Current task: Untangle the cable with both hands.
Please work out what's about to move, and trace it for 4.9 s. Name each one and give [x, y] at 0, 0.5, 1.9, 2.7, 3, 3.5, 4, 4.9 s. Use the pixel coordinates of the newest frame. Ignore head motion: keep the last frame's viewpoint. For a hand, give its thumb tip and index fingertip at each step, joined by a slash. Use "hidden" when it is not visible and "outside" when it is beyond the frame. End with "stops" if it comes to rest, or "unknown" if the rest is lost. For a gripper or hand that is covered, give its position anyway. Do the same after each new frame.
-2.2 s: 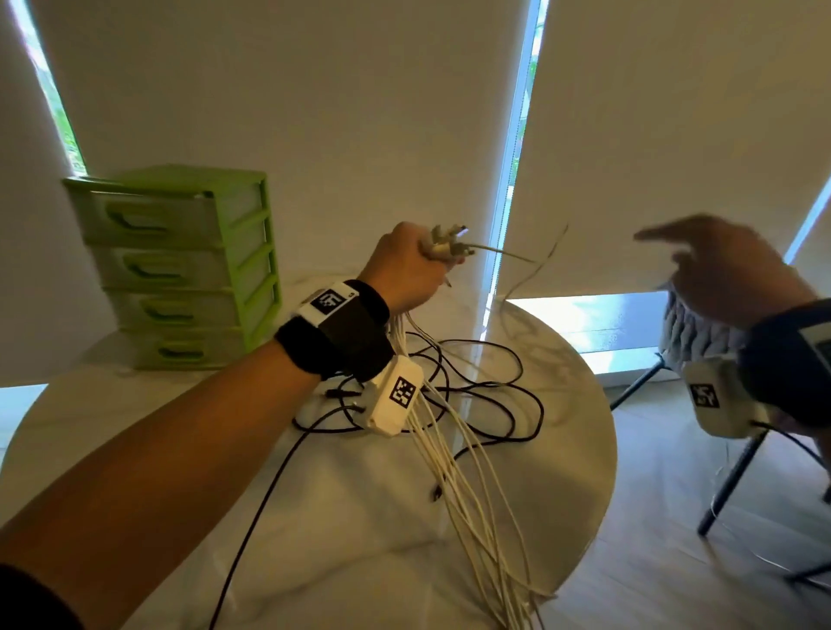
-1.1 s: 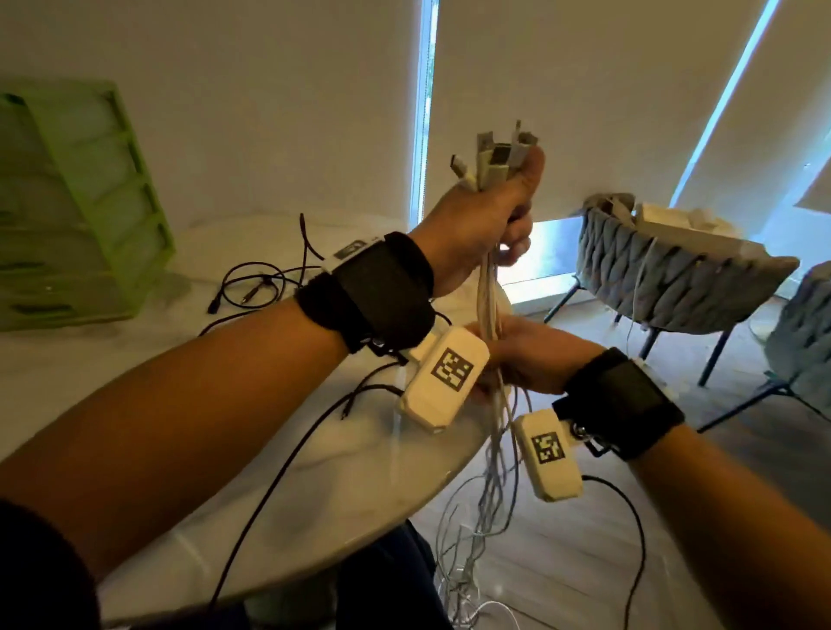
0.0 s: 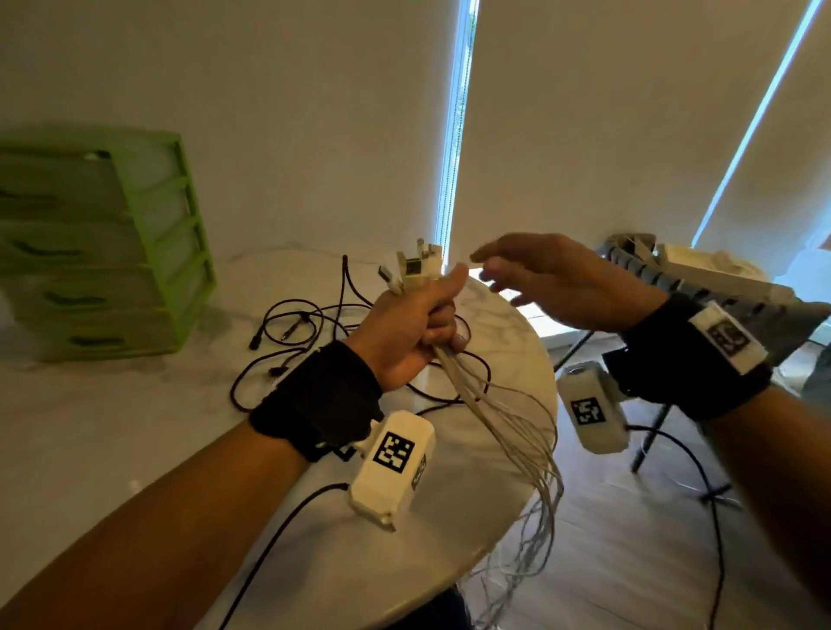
bundle of white cables: [509, 429] [435, 447] [327, 446] [322, 446] [305, 446] [307, 468] [272, 429] [351, 439]
black cable: hidden hidden [314, 327] [293, 334] [337, 279] [348, 354] [297, 419] [445, 478]
left hand: [467, 267]/[446, 296] [381, 300]/[378, 312] [233, 262]/[223, 296] [176, 256]/[207, 289] [148, 240]/[167, 287] [299, 295]/[292, 300] [251, 259]/[274, 282] [383, 290]/[424, 242]
right hand: [486, 274]/[468, 267] [305, 279]/[294, 292] [310, 304]/[309, 310] [300, 309]/[300, 305] [395, 237]/[394, 233] [290, 243]/[281, 248] [280, 303]/[270, 306] [395, 312]/[360, 295]

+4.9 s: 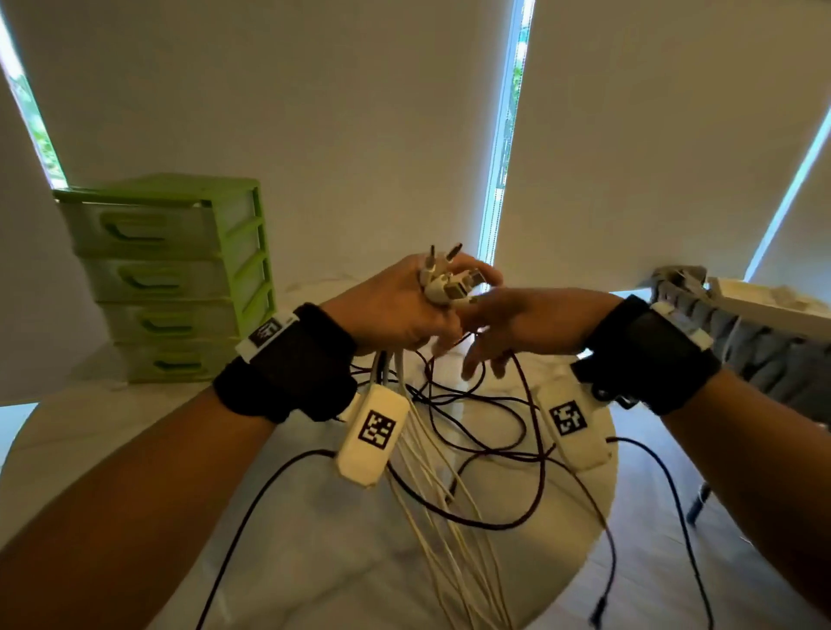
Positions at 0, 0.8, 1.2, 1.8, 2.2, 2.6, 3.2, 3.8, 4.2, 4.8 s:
bundle of white cables: [426, 474] [481, 467] [478, 469] [488, 502] [481, 493] [484, 465] [573, 382] [557, 392] [539, 417] [670, 454]
black cable: [519, 520] [575, 530] [569, 532] [569, 545] [562, 549] [506, 471] [613, 394] [595, 405] [633, 534] [706, 552]
left hand: [456, 330]/[497, 286] [491, 342]/[505, 322] [493, 347]/[510, 334] [513, 335]/[480, 361] [479, 333]/[467, 358] [455, 251]/[434, 305] [464, 222]/[456, 286] [449, 239]/[445, 292] [460, 262]/[457, 316] [616, 306]/[607, 378]
right hand: [463, 350]/[431, 332] [439, 283]/[446, 276] [434, 277]/[451, 279] [453, 215]/[425, 224] [405, 280]/[414, 313] [427, 357]/[413, 319] [618, 442]/[623, 453] [632, 485]/[625, 478] [487, 378]/[480, 341] [649, 472]/[648, 490]

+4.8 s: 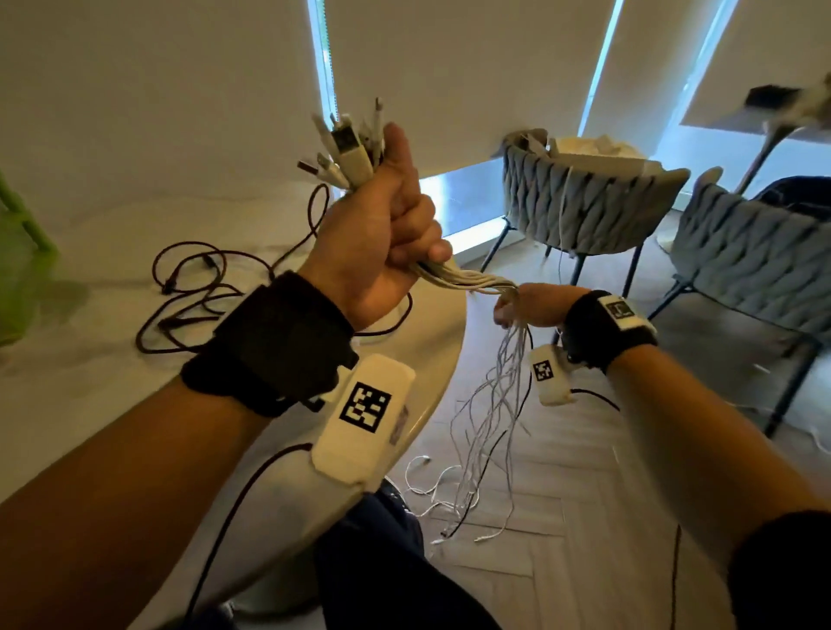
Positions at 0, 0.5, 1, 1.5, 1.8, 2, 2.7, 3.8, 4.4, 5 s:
bundle of white cables: [493, 286] [457, 328] [357, 367] [274, 387] [220, 396] [197, 412] [174, 394] [184, 395] [179, 385] [160, 366]
black cable: [526, 357] [463, 343] [381, 388] [299, 409] [265, 413] [240, 428] [205, 414] [214, 411] [205, 405] [172, 392]
black USB cable: hidden hidden hidden hidden [207, 323] [207, 323] [207, 323] [209, 318] [145, 236] [177, 189]
left hand: [399, 128]/[396, 209] [350, 158]/[348, 225] [227, 207]/[227, 235] [123, 246]/[123, 248] [75, 215]/[74, 243] [14, 224]/[34, 251] [24, 226]/[33, 253] [32, 228]/[39, 255] [34, 230]/[69, 254] outside
right hand: [493, 313]/[495, 328] [494, 395]/[483, 383] [115, 195]/[116, 200] outside/[39, 228] outside [164, 265]/[153, 268] [181, 276]/[173, 280] [197, 317]/[210, 299] [87, 172]/[61, 163] [244, 189]/[215, 195]

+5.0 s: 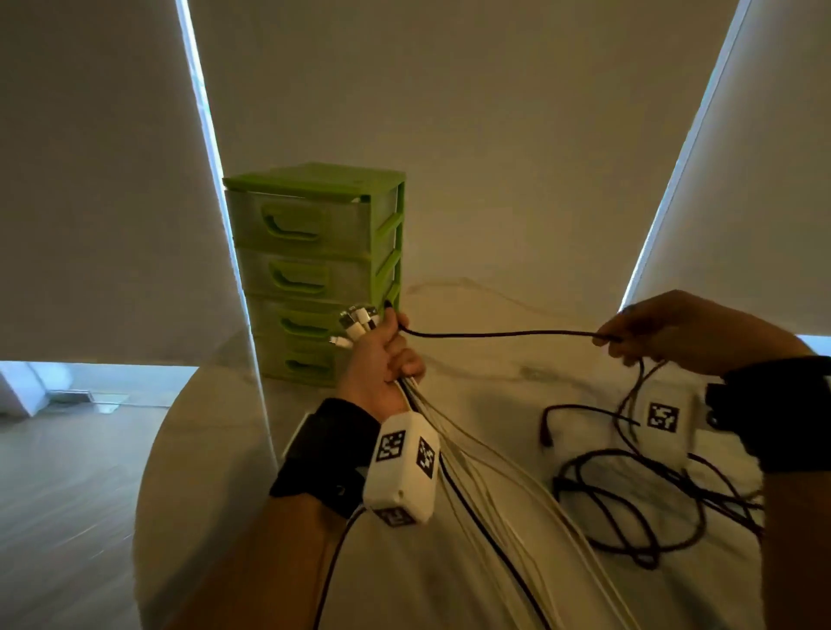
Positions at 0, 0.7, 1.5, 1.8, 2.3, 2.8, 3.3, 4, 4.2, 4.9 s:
bundle of white cables: [480, 494] [480, 543] [495, 552] [481, 544] [479, 549] [551, 589] outside outside outside outside
black cable: [483, 530] [481, 581] [487, 588] [473, 577] [486, 591] outside outside hidden hidden hidden
black USB cable: [571, 334] [526, 413] [524, 460] [490, 439] [483, 370] [631, 372] outside outside outside outside
long black cable: [649, 500] [649, 500] [640, 503] [548, 380] [553, 361] [826, 521] stops
left hand: [389, 308]/[403, 325] [470, 362]/[468, 352] [411, 284]/[407, 341] [408, 285]/[400, 341] [418, 295]/[434, 330] [531, 298]/[551, 322] [776, 312]/[794, 375] outside outside outside
right hand: [624, 346]/[597, 345] [449, 332]/[443, 328] [634, 467]/[650, 472] [536, 324]/[532, 303] [535, 310]/[527, 318] [548, 387]/[530, 369] outside outside outside outside

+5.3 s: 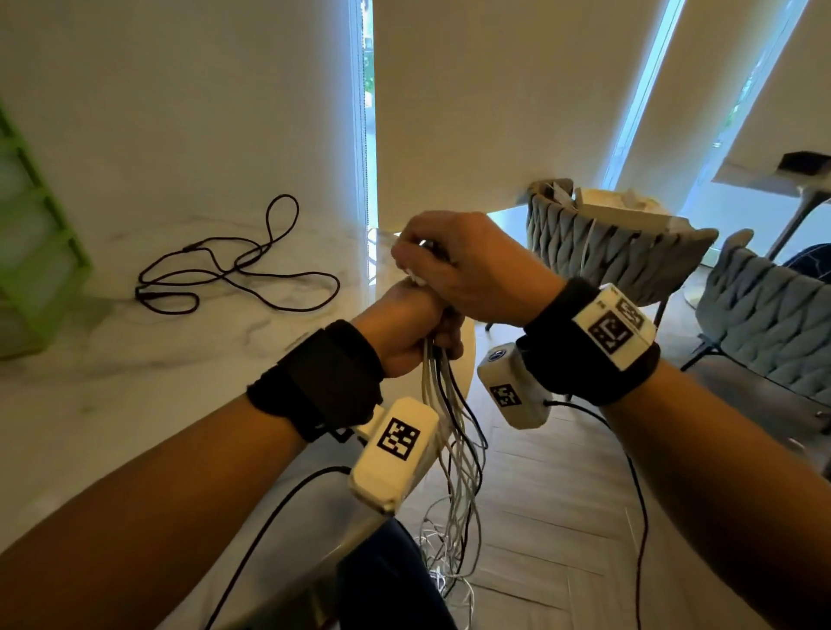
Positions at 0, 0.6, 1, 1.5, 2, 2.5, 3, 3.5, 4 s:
bundle of white cables: [451, 422] [490, 371] [542, 312] [512, 335] [443, 384] [336, 398] [214, 411] [179, 406] [157, 414]
black USB cable: [478, 429] hidden hidden hidden hidden hidden [284, 446] [226, 432] [190, 433]
long black cable: [236, 266] [236, 266] [236, 266] [236, 266] [236, 266] [236, 266] [236, 266] [154, 265] [139, 281]
left hand: [453, 295]/[459, 306] [534, 229]/[552, 270] [532, 208]/[552, 253] [501, 217]/[506, 272] [446, 223]/[431, 257] [271, 260]/[262, 275] [117, 245]/[67, 286] [64, 246]/[21, 294] [23, 243]/outside
right hand: [395, 246]/[395, 263] [450, 399]/[454, 412] [558, 290]/[554, 300] [506, 343]/[514, 359] [438, 191]/[408, 191] [132, 213]/[150, 257] [124, 216]/[142, 234] [243, 363]/[245, 359] [198, 332]/[195, 301]

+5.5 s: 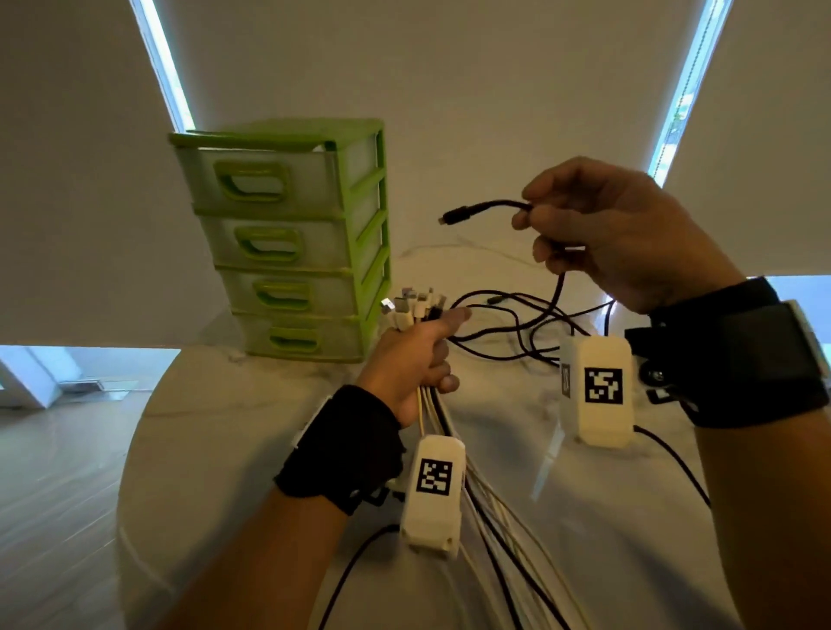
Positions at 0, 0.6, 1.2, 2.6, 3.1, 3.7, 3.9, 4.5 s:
bundle of white cables: [487, 513] [491, 459] [463, 446] outside [635, 620] [586, 598] [584, 611] outside
long black cable: [532, 318] [530, 353] [556, 307] outside [679, 443] [592, 463] [604, 463] outside
left hand: [464, 315]/[466, 319] [434, 289]/[455, 289] [371, 257]/[386, 263] unknown
right hand: [530, 218]/[523, 200] [458, 340]/[461, 335] [603, 242]/[618, 258] outside [814, 424]/[775, 399] [580, 444]/[549, 406] [622, 446]/[625, 427] outside

